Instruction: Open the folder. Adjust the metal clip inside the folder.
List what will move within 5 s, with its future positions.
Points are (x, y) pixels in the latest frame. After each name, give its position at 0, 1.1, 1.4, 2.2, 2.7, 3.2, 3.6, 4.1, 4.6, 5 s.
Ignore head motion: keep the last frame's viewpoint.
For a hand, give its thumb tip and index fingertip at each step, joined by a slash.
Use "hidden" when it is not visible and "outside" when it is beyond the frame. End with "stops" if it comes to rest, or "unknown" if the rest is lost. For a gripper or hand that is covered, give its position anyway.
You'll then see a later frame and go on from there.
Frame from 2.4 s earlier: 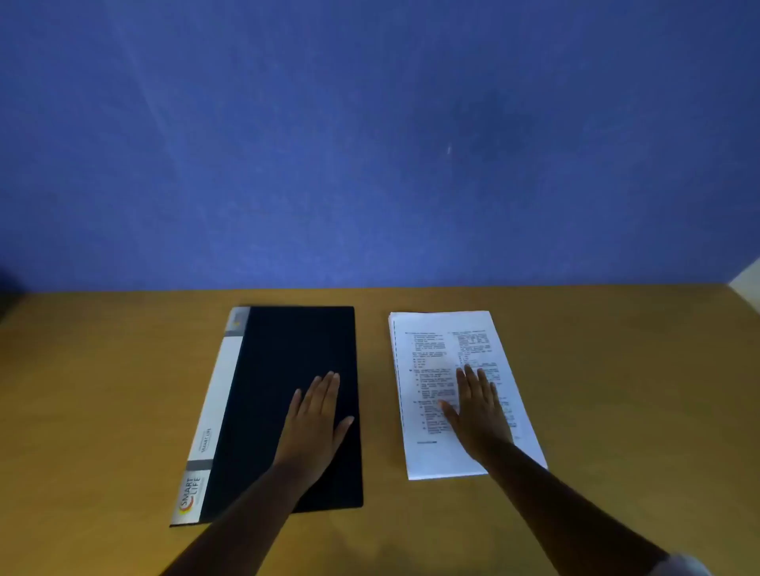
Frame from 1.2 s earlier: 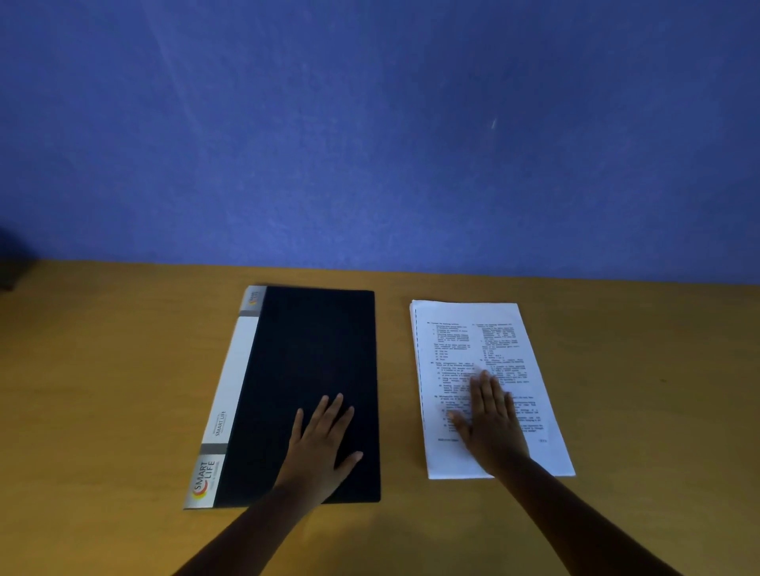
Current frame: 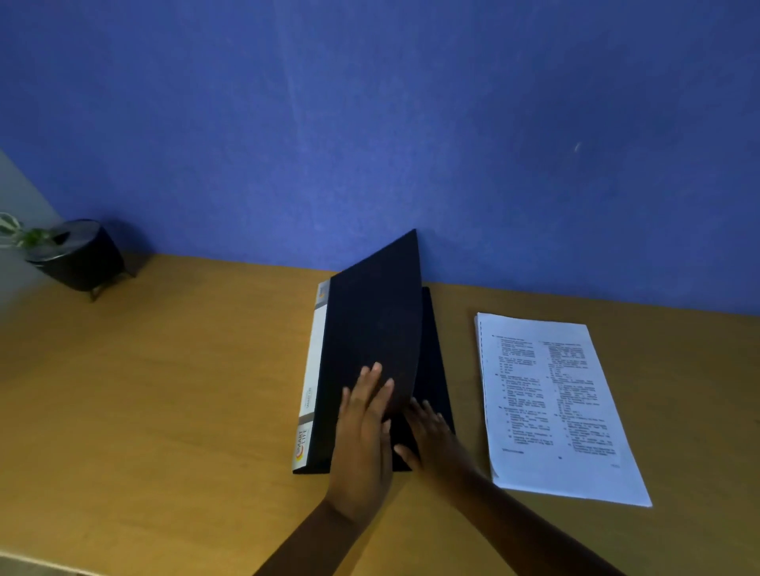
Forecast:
black folder with white spine label: (366, 362) (301, 372) (306, 369) stops
left hand: (388, 410)/(399, 374) (239, 435)/(236, 429) (234, 436)/(237, 441) (287, 366)/(299, 393) (309, 366)/(305, 343) (300, 366)/(301, 344) (300, 367)/(300, 346) stops
right hand: (395, 441)/(404, 398) (403, 469)/(415, 428) (403, 463)/(414, 423) (319, 365)/(348, 365) (312, 371)/(356, 355) (313, 375)/(358, 349) (314, 373)/(356, 350) (311, 366)/(354, 353) (324, 313)/(324, 309) (358, 320)/(352, 313)

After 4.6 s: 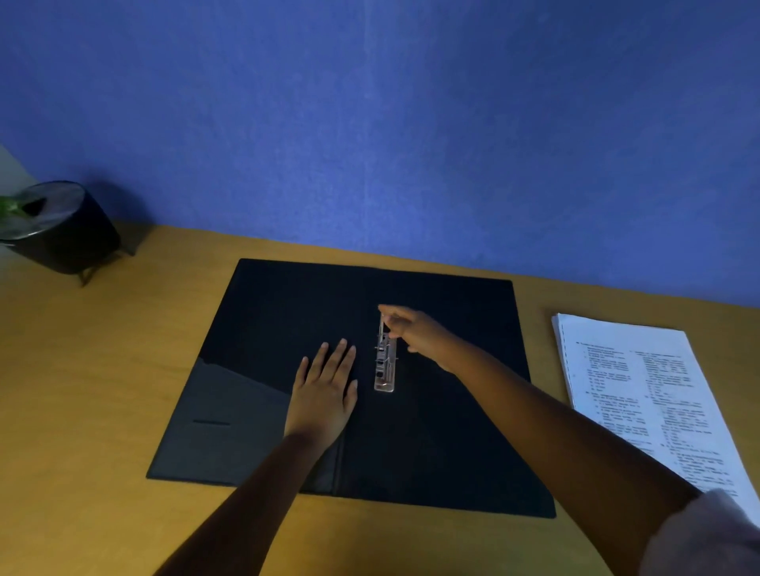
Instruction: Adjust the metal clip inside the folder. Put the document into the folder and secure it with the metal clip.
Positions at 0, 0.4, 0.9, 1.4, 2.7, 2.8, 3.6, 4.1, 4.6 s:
stack of printed papers: (651, 422) (651, 422) (651, 422) (651, 422) (641, 427) (642, 427) (654, 426) (615, 382) (545, 345)
left hand: (353, 380)/(349, 352) (353, 385)/(349, 357) (348, 386)/(344, 353) (580, 440)/(591, 455) (613, 479)/(609, 473) (612, 481)/(608, 474) (618, 480)/(612, 475) (584, 372)/(579, 369) (479, 348)/(483, 335)
right hand: (385, 316)/(379, 307) (427, 327)/(417, 315) (589, 397)/(575, 391) (730, 458)/(738, 446) (729, 477)/(739, 498) (724, 475)/(734, 495) outside/(730, 473) (706, 463)/(697, 431) (602, 404)/(600, 376)

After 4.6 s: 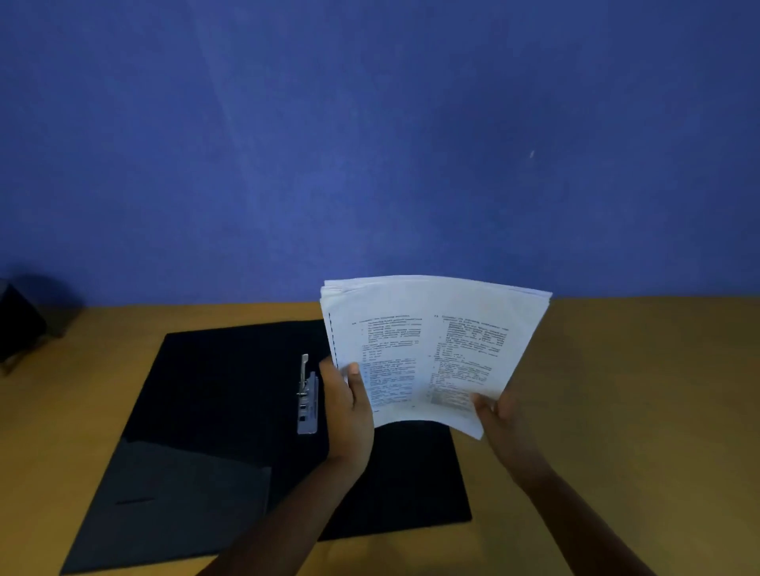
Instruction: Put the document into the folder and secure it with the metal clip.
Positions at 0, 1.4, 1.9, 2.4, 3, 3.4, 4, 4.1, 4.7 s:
stack of printed papers: (427, 354) (375, 402) (375, 409) (374, 408) (374, 409) (375, 408) (372, 410) (373, 410) (383, 410)
left hand: (352, 362)/(352, 350) (306, 459)/(304, 455) (310, 470)/(306, 490) (330, 498)/(301, 461) (339, 504)/(314, 427) (351, 545)/(342, 458) (361, 521)/(338, 449) (353, 502)/(325, 449) (310, 443)/(284, 411)
right hand: (475, 395)/(474, 372) (434, 427)/(421, 400) (432, 427)/(430, 406) (438, 417)/(438, 402) (443, 392)/(437, 374) (387, 330)/(371, 292) (387, 329)/(373, 295) (409, 335)/(401, 304) (453, 401)/(446, 382)

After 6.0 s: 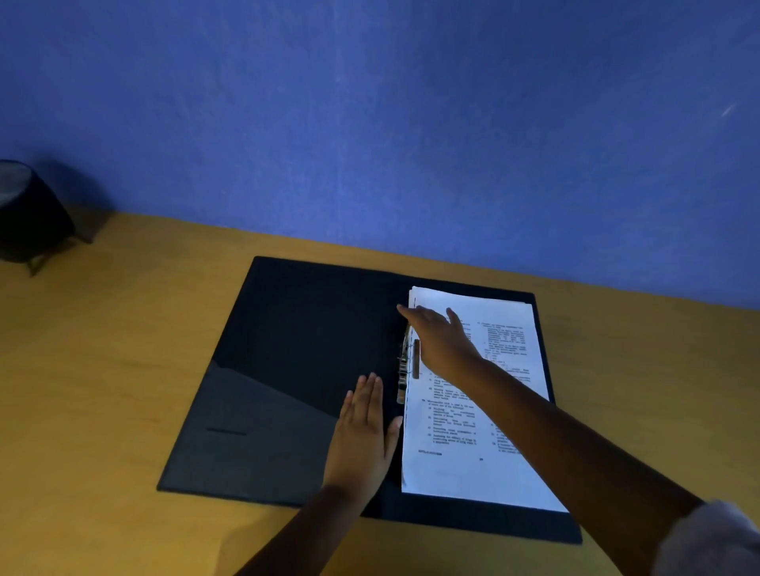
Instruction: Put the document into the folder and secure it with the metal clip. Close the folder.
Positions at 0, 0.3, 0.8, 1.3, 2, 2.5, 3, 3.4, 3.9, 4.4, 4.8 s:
black folder with white spine label: (380, 392) (380, 392) (380, 392) (380, 392) (380, 392) (380, 392) (380, 392) (380, 392) (421, 448) (487, 538) (512, 428)
left hand: (398, 413)/(377, 375) (399, 413)/(376, 377) (384, 412)/(376, 371) (383, 412)/(375, 371) (383, 413)/(378, 372) (385, 412)/(377, 372) (327, 392)/(315, 371) (212, 404)/(177, 399) unknown
right hand: (431, 346)/(401, 301) (422, 365)/(403, 318) (420, 411)/(414, 393) (401, 475)/(403, 425) (409, 435)/(400, 385) (403, 443)/(392, 401) (488, 441)/(490, 405) (528, 465)/(534, 435) unknown

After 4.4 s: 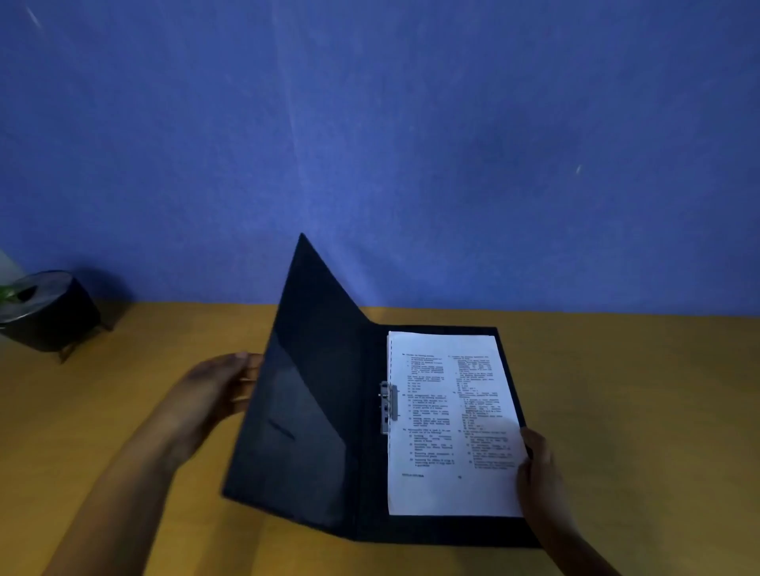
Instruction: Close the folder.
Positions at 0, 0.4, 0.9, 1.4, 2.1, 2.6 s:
black folder with white spine label: (366, 416) (461, 424) (457, 433) (386, 423) (264, 399) (262, 393)
left hand: (252, 354)/(280, 365) (388, 451)/(382, 452) (386, 449)/(384, 448) (285, 463)/(285, 456) (171, 421)/(172, 420) (253, 409)/(232, 383)
right hand: (531, 463)/(528, 430) (562, 462)/(551, 453) (550, 474)/(532, 464) (473, 475)/(456, 452) (317, 420)/(313, 405) (381, 415)/(379, 388)

